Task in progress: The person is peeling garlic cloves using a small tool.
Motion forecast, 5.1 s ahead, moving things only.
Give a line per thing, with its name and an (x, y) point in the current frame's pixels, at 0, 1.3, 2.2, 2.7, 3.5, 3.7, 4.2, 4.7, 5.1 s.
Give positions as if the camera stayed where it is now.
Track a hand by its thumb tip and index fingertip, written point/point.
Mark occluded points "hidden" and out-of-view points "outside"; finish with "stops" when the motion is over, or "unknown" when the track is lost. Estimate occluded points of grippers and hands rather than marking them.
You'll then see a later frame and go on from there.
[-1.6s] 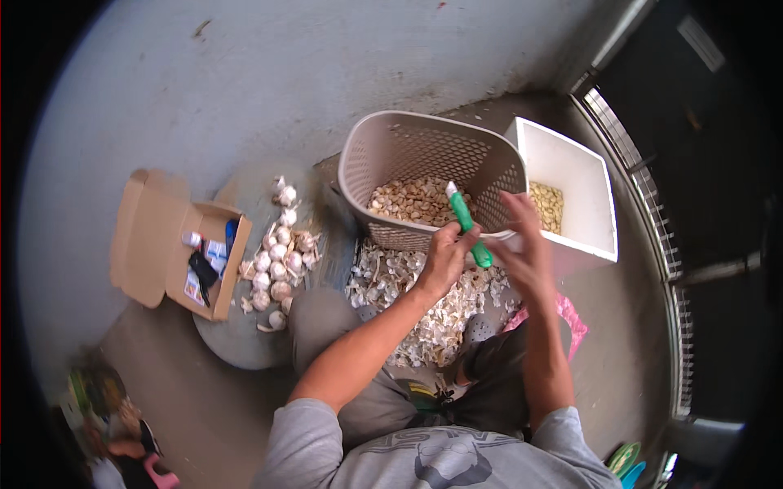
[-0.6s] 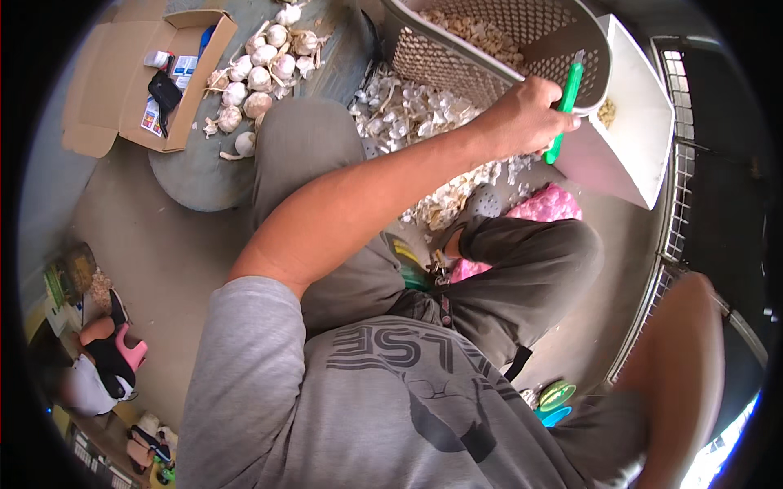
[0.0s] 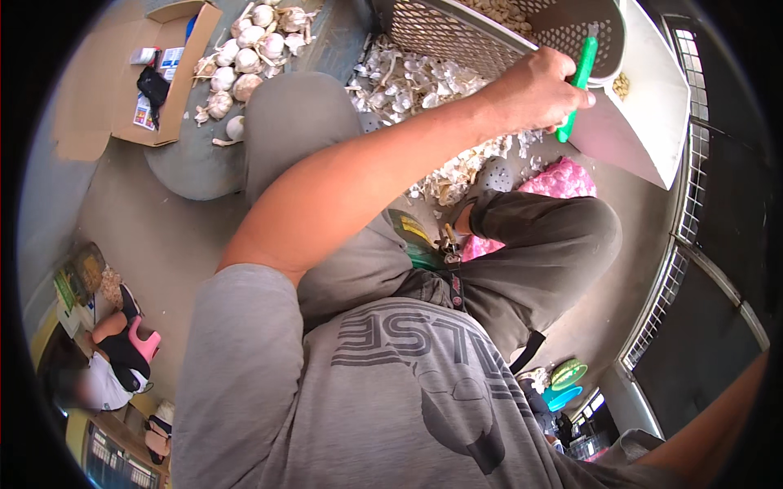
green utility knife: (579, 83) (592, 76) (572, 52) (567, 70) (581, 52) (567, 50) (543, 49) (576, 73) (582, 73)
white garlic bulb: hidden hidden (544, 49) (543, 42) (525, 40) (521, 40) (511, 39) (525, 29) (525, 32)
left hand: (588, 101)/(571, 109) (612, 97)/(595, 99) (539, 10)/(545, 30) (565, 42)/(549, 41) (563, 21)/(546, 37) (539, 10)/(539, 38) (500, 17)/(517, 32) (543, 17)/(539, 33) (553, 44)/(550, 41)

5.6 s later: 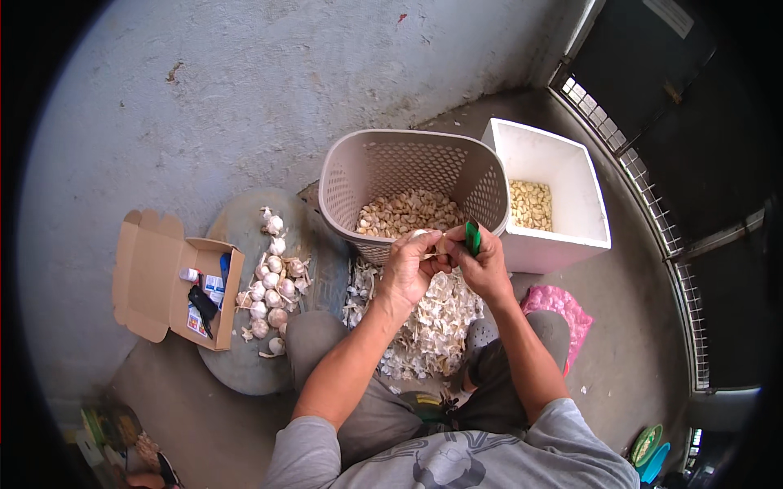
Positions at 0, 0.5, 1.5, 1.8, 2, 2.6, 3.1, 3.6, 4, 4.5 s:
green utility knife: (472, 238) (466, 240) (457, 246) (463, 249) (472, 245) (457, 239) (462, 244) (470, 245) (467, 246) (472, 252)
white garlic bulb: (423, 240) (419, 238) (411, 238) (406, 233) (403, 231) (410, 233) (417, 234) (423, 238) (420, 235) (395, 223)
left hand: (432, 233)/(439, 234) (433, 231)/(436, 230) (429, 226)/(426, 230) (425, 222)/(422, 224) (422, 219)/(419, 222) (428, 225)/(426, 223) (436, 234)/(434, 228) (443, 239)/(439, 236) (439, 236)/(435, 232) (417, 221)/(412, 219)
right hand: (447, 240)/(450, 241) (443, 234)/(444, 233) (439, 231)/(436, 238) (447, 239)/(443, 233) (459, 236)/(456, 228) (434, 235)/(432, 227) (444, 227)/(441, 230) (461, 219)/(452, 228) (456, 231)/(451, 231) (450, 242)/(451, 245)

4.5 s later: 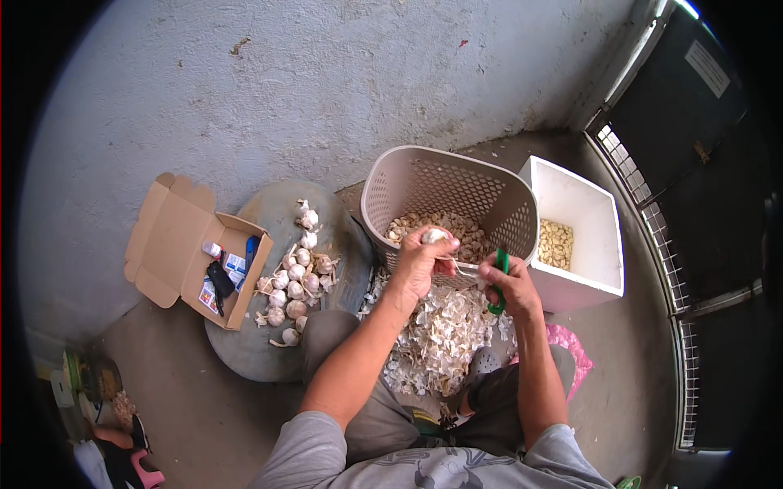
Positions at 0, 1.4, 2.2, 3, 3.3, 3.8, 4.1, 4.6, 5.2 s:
green utility knife: (500, 279) (478, 278) (490, 272) (479, 278) (486, 273) (491, 268) (494, 272) (500, 268) (493, 272)
white garlic bulb: (434, 238) (456, 251) hidden (455, 258) (458, 255) (463, 257) (459, 256) (468, 257) (470, 259)
left hand: (456, 240)/(451, 238) (449, 232)/(456, 239) (466, 251)/(471, 258) (440, 234)/(452, 244) (443, 228)/(458, 241) (456, 232)/(461, 248) (454, 236)/(460, 246) (475, 253)/(472, 259) (472, 258)/(464, 262)
right hand: (482, 266)/(481, 269) (454, 278)/(456, 281) (478, 245)/(475, 264) (464, 264)/(462, 257) (470, 259)/(470, 250) (473, 261)/(476, 260) (483, 252)/(480, 249) (479, 258)/(477, 249) (477, 255)/(471, 256)

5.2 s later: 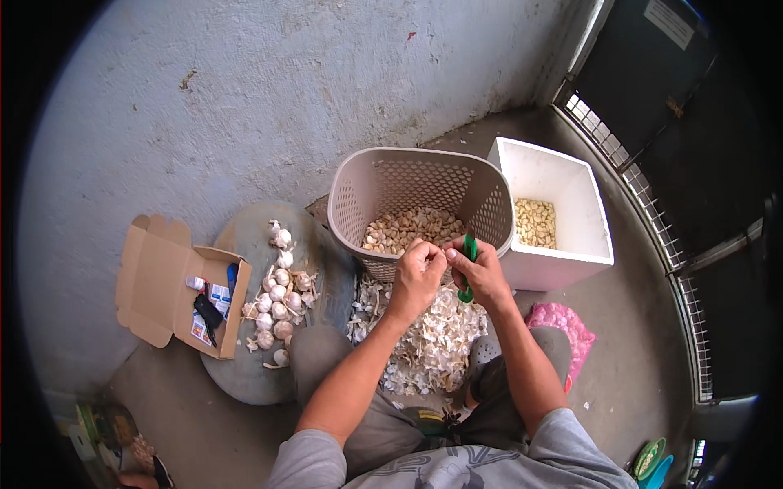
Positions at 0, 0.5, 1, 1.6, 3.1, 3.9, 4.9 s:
green utility knife: (469, 264) (475, 260) (475, 264) (463, 269) (465, 257) (451, 253) (457, 280)
white garlic bulb: (443, 254) (445, 254) (441, 259) (432, 258) (417, 262) (434, 249) (422, 264)
left hand: (444, 253)/(438, 258) (442, 251)/(442, 260) (446, 254)/(442, 260) (437, 249)/(436, 257) (406, 221)/(427, 235) (422, 238)/(433, 252) (416, 237)/(427, 264)
right hand: (449, 249)/(444, 250) (460, 240)/(457, 238) (455, 251)/(455, 246) (444, 252)/(442, 255) (439, 275)/(441, 260) (435, 250)/(452, 256) (443, 282)/(453, 280)

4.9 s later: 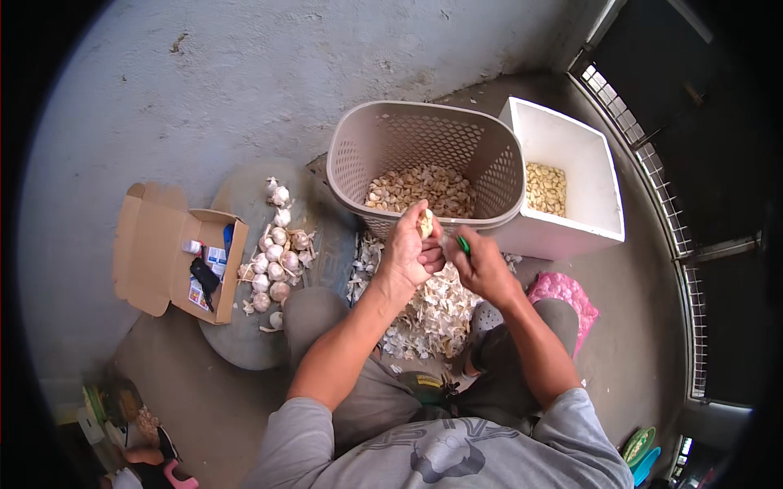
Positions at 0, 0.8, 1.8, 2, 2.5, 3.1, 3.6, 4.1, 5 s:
green utility knife: (461, 243) (488, 230) (486, 234) (486, 231) (485, 233) (465, 217) (465, 220) (474, 226) (462, 224)
white garlic bulb: (425, 225) (448, 221) (437, 219) (441, 222) (437, 222) (442, 216) (439, 211) (445, 216) (436, 217)
left hand: (418, 196)/(430, 226) (454, 206)/(460, 218) (427, 190)/(442, 215) (458, 213)/(455, 222) (454, 215)/(454, 223) (434, 197)/(442, 207) (431, 195)/(438, 205) (444, 205)/(443, 199) (432, 204)/(438, 208)
right hand: (446, 245)/(457, 244) (459, 224)/(455, 214) (464, 213)/(461, 207) (461, 217)/(460, 212) (461, 229)/(464, 226) (440, 223)/(442, 210) (438, 222)/(443, 212) (453, 209)/(448, 210) (438, 223)/(446, 225)

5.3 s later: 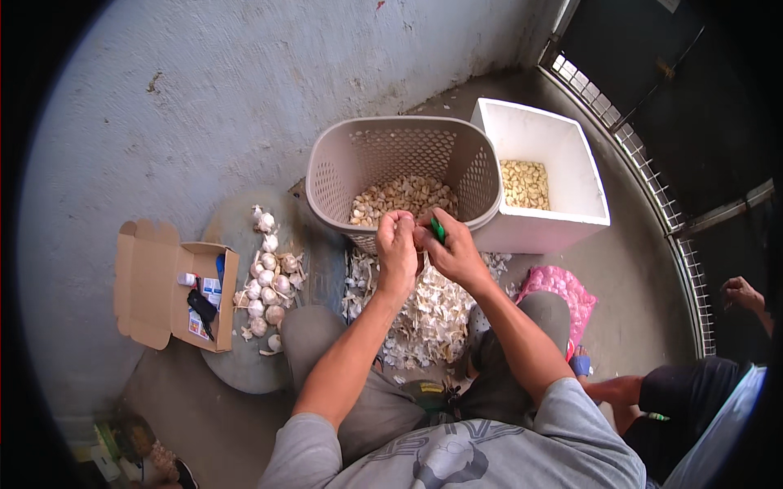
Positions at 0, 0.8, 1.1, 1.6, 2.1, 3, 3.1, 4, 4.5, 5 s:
green utility knife: (438, 230) (439, 235) (456, 245) (467, 235) (463, 242) (458, 246) (460, 248) (457, 247) (463, 240) (463, 243)
white garlic bulb: (419, 227) (424, 235) (425, 238) (421, 229) (429, 232) (433, 238) (432, 242) (423, 239) stops
left hand: (404, 213)/(409, 215) (407, 210)/(427, 226) (408, 204)/(423, 225) (434, 222)/(435, 223) (433, 229)/(428, 224) (439, 236)/(442, 213) (439, 240)/(441, 220) (439, 234)/(435, 218) stops
right hand: (416, 230)/(421, 227) (414, 234)/(428, 233) (438, 224)/(433, 226) (446, 213)/(447, 217) (445, 215)/(437, 216) (450, 219)/(443, 220) stops

